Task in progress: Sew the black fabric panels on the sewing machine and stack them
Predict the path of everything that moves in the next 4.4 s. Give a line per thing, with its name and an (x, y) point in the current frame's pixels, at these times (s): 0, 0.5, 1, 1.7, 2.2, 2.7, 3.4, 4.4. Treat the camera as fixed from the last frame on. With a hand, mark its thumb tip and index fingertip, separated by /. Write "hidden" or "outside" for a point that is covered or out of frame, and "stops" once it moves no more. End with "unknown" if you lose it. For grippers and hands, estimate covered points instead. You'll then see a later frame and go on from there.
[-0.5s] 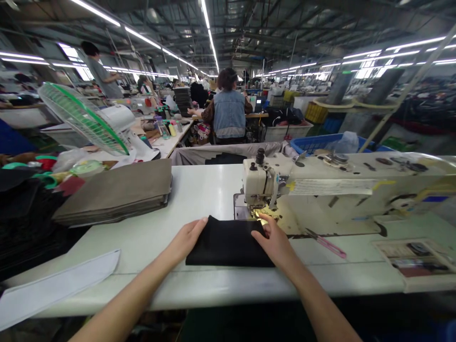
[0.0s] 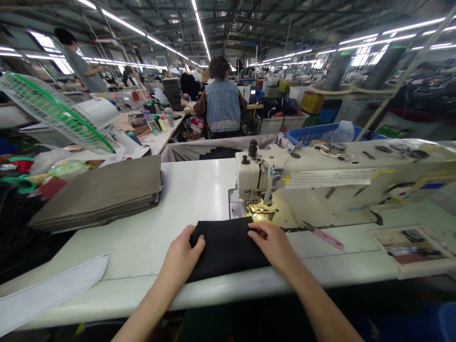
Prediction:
black fabric panel with taupe reverse: (226, 247) (227, 245) (224, 251) (222, 249) (218, 245) (216, 232) (218, 232) (216, 196)
left hand: (201, 236)/(199, 241) (203, 234)/(200, 239) (196, 234)/(192, 241) (220, 243)/(224, 228) (246, 251)/(248, 224) unknown
right hand: (251, 232)/(247, 229) (251, 230)/(248, 228) (251, 231)/(249, 230) (234, 236)/(230, 224) (255, 244)/(247, 231) (251, 234)/(246, 223) (256, 247)/(249, 235) (252, 225)/(247, 218)

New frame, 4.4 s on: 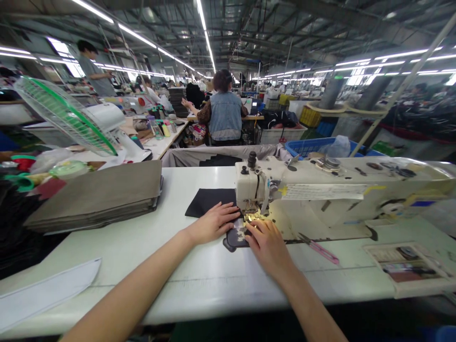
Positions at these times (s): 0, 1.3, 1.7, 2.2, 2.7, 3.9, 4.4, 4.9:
black fabric panel with taupe reverse: (215, 203) (210, 210) (215, 240) (216, 246) (218, 243) (216, 223) (214, 205) (213, 206)
left hand: (234, 225)/(243, 216) (207, 213)/(211, 209) (202, 247)/(217, 235) (223, 256)/(224, 232) (239, 254)/(245, 228) (236, 260)/(250, 247) (236, 230)/(245, 221) (236, 232)/(244, 220)
right hand: (248, 235)/(244, 228) (254, 251)/(251, 239) (253, 241)/(248, 239) (245, 253)/(240, 235) (252, 249)/(246, 236) (252, 248)/(247, 240) (250, 234)/(247, 229) (251, 245)/(248, 232)

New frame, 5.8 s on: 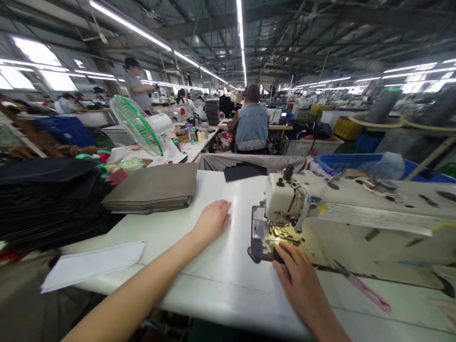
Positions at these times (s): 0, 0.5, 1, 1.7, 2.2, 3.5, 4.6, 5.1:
black fabric panel with taupe reverse: (155, 182) (154, 185) (160, 181) (168, 180) (152, 173) (241, 259) (248, 275) (248, 275)
left hand: (226, 214)/(229, 206) (183, 195)/(181, 197) (163, 176)/(162, 178) (169, 186)/(166, 187) (140, 158)/(136, 160) (223, 235)/(213, 245) (224, 250)/(217, 257) (226, 250)/(219, 257)
right hand: (276, 261)/(274, 247) (274, 266)/(275, 249) (275, 268)/(275, 251) (275, 266)/(274, 250) (275, 266)/(275, 251) (263, 245)/(266, 250) (276, 267)/(270, 264) (277, 266)/(271, 265)

